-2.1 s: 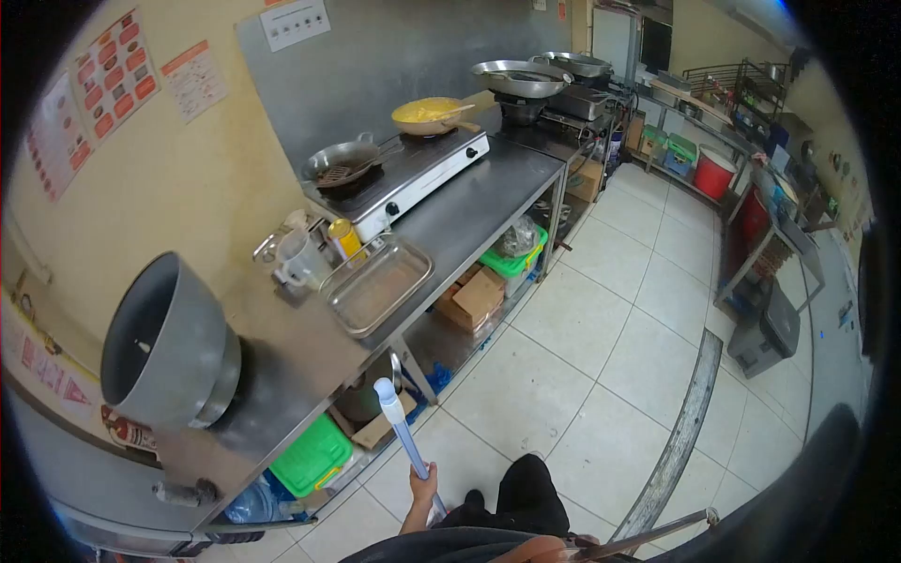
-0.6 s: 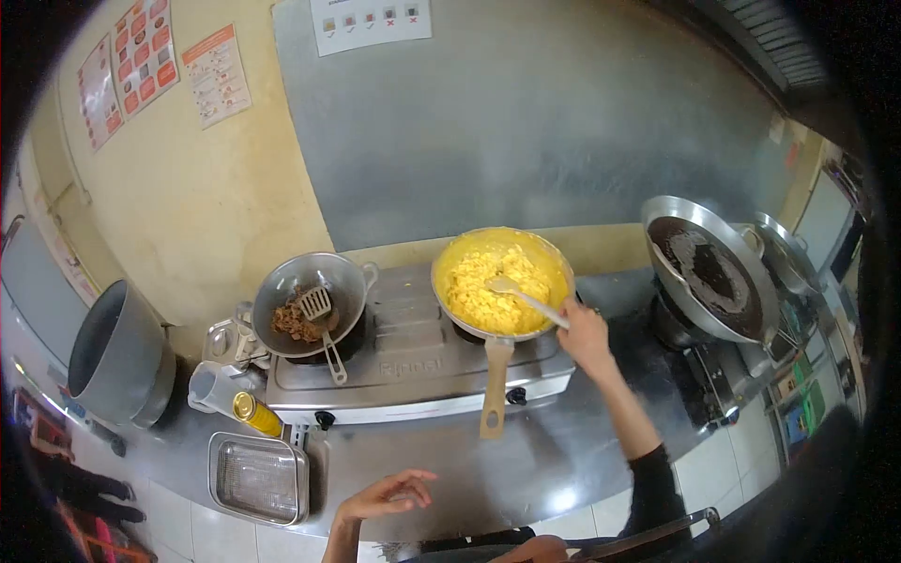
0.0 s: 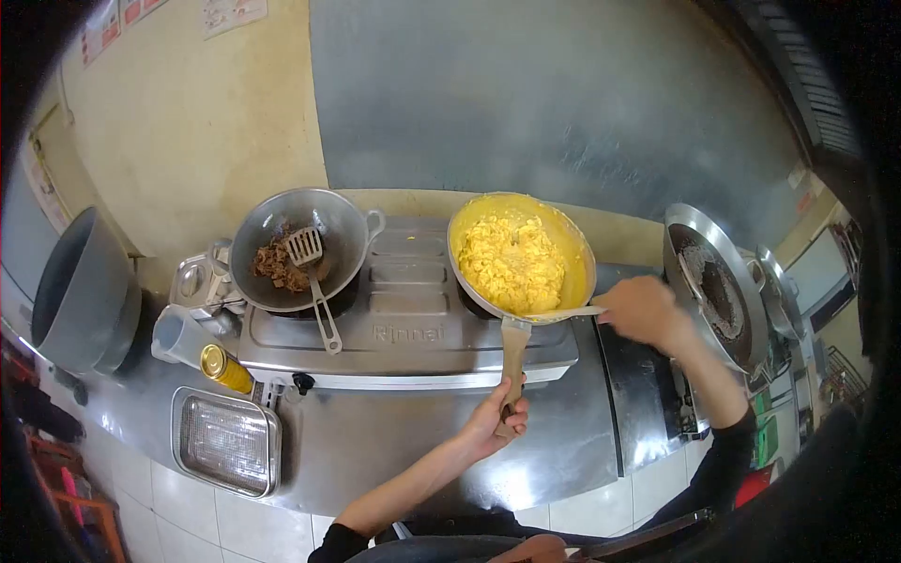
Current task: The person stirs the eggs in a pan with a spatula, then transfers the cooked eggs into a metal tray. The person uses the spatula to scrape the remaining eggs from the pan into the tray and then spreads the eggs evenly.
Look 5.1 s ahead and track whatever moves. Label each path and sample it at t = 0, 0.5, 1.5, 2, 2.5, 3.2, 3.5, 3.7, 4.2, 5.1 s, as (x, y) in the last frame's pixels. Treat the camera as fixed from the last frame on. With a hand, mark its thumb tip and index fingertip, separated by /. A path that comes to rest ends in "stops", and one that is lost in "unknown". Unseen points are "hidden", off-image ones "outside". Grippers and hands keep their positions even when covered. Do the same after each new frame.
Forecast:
white spatula: (563, 314) (556, 239) (538, 238) (547, 285) (546, 244) (579, 284) (557, 246) (585, 244) (607, 231) (615, 301)
left hand: (505, 375)/(527, 377) (503, 374)/(524, 377) (505, 377)/(522, 379) (498, 374)/(517, 382) (497, 374)/(518, 381) (504, 376)/(526, 380) (500, 373)/(518, 378) (497, 374)/(516, 380) (453, 432)/(467, 416) (221, 549)/(240, 556)
right hand: (609, 317)/(612, 313) (577, 255)/(587, 269) (545, 241)/(554, 251) (578, 302)/(586, 293) (565, 240)/(572, 241) (594, 280)/(598, 279) (585, 249)/(586, 246) (608, 245)/(610, 243) (634, 243)/(632, 230) (657, 320)/(656, 300)

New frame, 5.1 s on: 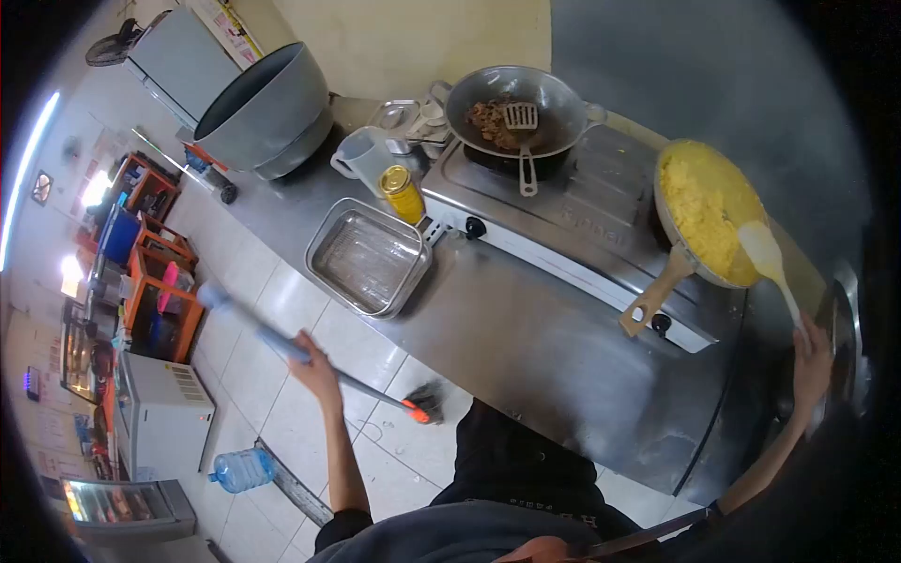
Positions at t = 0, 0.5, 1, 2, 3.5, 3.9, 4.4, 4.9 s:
blue-handled mop: (329, 370) (383, 347) (384, 308) stops
white spatula: (780, 283) (784, 300) (766, 274) (730, 259) (762, 203) (764, 255) (766, 204) (719, 178)
wooden-handled frying pan of scrambled eggs: (710, 214) (710, 214) (710, 214) (718, 218) (723, 218) (722, 213) (724, 209) (730, 212)
left hand: (304, 329)/(317, 346) (386, 307)/(358, 308) (627, 281)/(621, 275) (682, 315)/(691, 335) (674, 308)/(678, 335) (679, 309)/(686, 334) (681, 303)/(687, 334) (682, 303)/(682, 325)
right hand: (803, 328)/(809, 309) (802, 344)/(811, 324) (806, 295)/(800, 293) (756, 279)/(758, 286) (777, 220)/(781, 229) (803, 263)/(797, 262) (789, 224)/(791, 224) (748, 176)/(736, 167)

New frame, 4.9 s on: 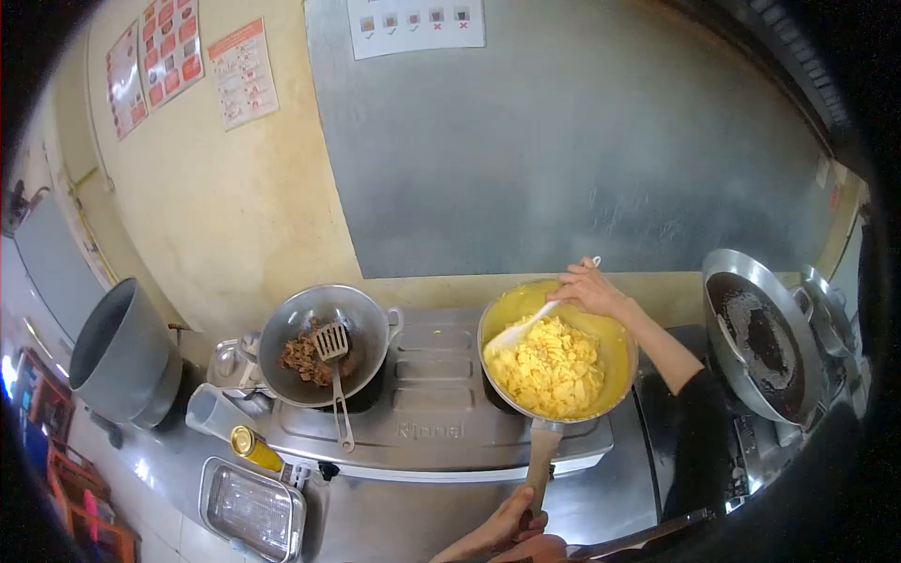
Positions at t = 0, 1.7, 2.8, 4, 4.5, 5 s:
white spatula: (536, 317) hidden (567, 407) (595, 339) (573, 353) (554, 347)
wooden-handled frying pan of scrambled eggs: (558, 352) (510, 361) (541, 357) (540, 357) (537, 353) (531, 353)
left hand: (533, 483)/(545, 495) (506, 488)/(520, 508) (518, 482)/(535, 497) (527, 485)/(544, 494) (518, 481)/(536, 495) (516, 482)/(535, 491)
right hand: (567, 293)/(550, 293) (583, 408)/(593, 398) (593, 403)/(597, 401) (609, 343)/(613, 340) (592, 365)/(601, 362) (573, 351)/(580, 349)

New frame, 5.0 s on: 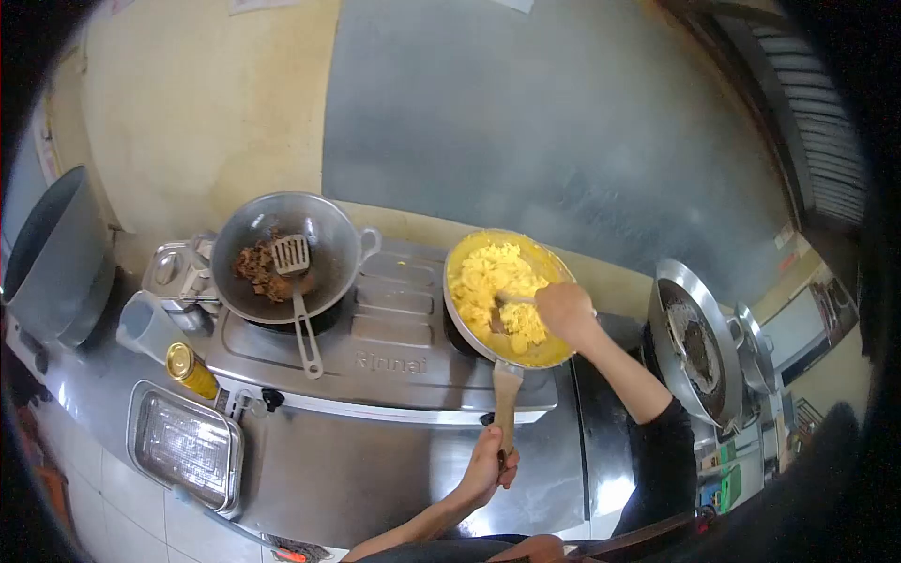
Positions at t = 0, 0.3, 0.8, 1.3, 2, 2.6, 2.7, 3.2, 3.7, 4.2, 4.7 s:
white spatula: (525, 300) (552, 277) (582, 303) (561, 269) (544, 327) (544, 327) (544, 327) (544, 327) (544, 327) (544, 324) (509, 285)
left hand: (494, 422)/(508, 433) (494, 424)/(509, 437) (494, 420)/(510, 437) (503, 420)/(514, 427) outside/(465, 540) unknown
right hand: (552, 305)/(556, 305) (570, 283)/(578, 285) (598, 304)/(602, 301) (587, 269)/(587, 266) (600, 382)/(600, 360) outside outside (562, 496)/(559, 480) (501, 433)/(497, 425) (590, 370)/(608, 357) (558, 296)/(551, 286)

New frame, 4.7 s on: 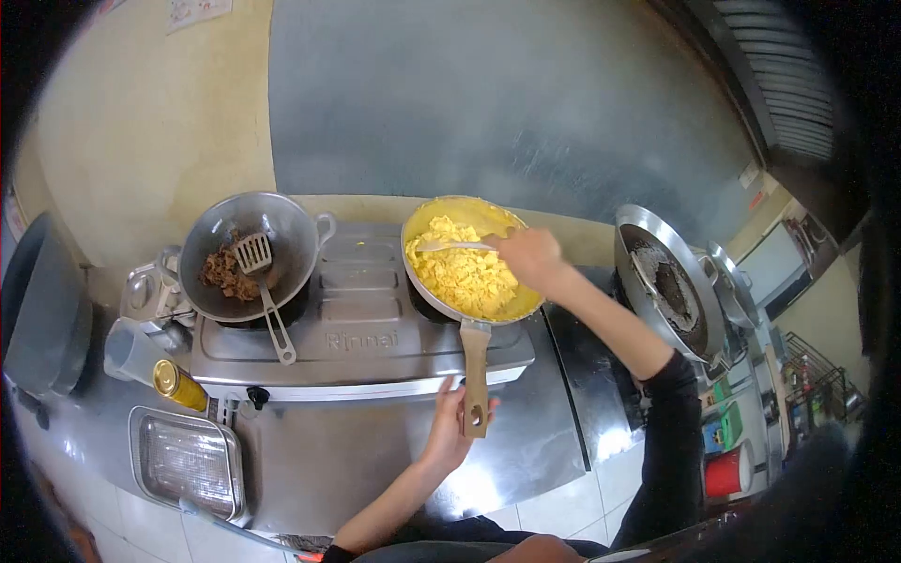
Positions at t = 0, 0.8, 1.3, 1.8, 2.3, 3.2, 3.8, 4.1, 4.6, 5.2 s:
white spatula: (462, 245) (523, 233) (499, 307) (495, 240) (500, 296) (512, 285) (529, 241) (495, 285) (447, 245) (487, 288)
left hand: (461, 386)/(461, 373) (465, 382)/(485, 375) (468, 381)/(489, 376) stops
right hand: (512, 248)/(504, 239) (540, 234)/(550, 240) (537, 304)/(540, 297) (521, 233)/(531, 241) (550, 298)/(554, 297) (555, 288)/(552, 285) (546, 231)/(560, 236) (522, 291)/(522, 283) (466, 250)/(471, 252) (521, 287)/(521, 282)

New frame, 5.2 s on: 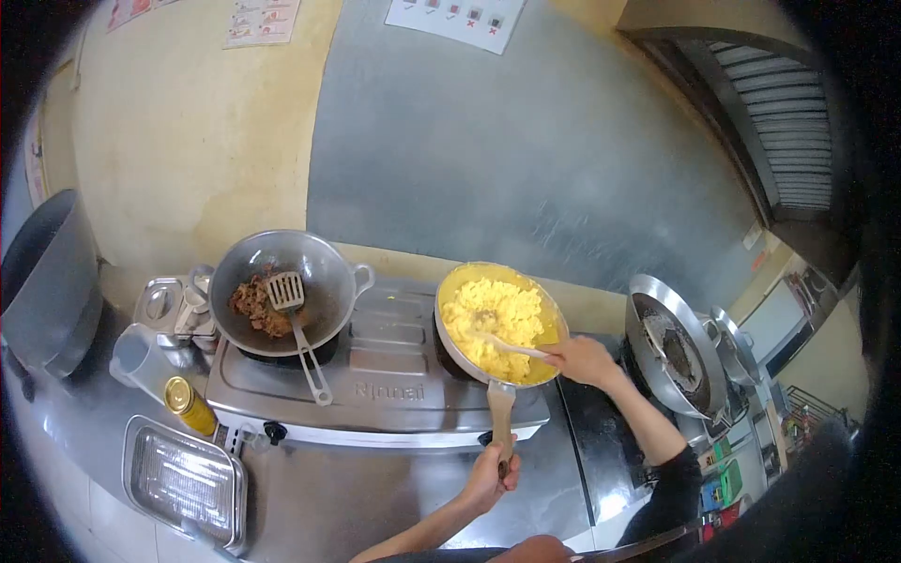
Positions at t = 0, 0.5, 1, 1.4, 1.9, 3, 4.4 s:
white spatula: (520, 349) (530, 316) (479, 291) (558, 313) (474, 299) (533, 309) (512, 358)
left hand: (499, 440)/(517, 435) (501, 437)/(516, 433) (503, 440)/(514, 437) (502, 438)/(514, 435) (487, 442)/(500, 442) (492, 437)/(510, 434) (498, 436)/(514, 436)
right hand: (551, 350)/(549, 345) (565, 319)/(563, 316) (515, 280)/(513, 276) (587, 312)/(594, 309) (499, 281)/(498, 276) (553, 319)/(563, 318) (539, 357)/(543, 358)

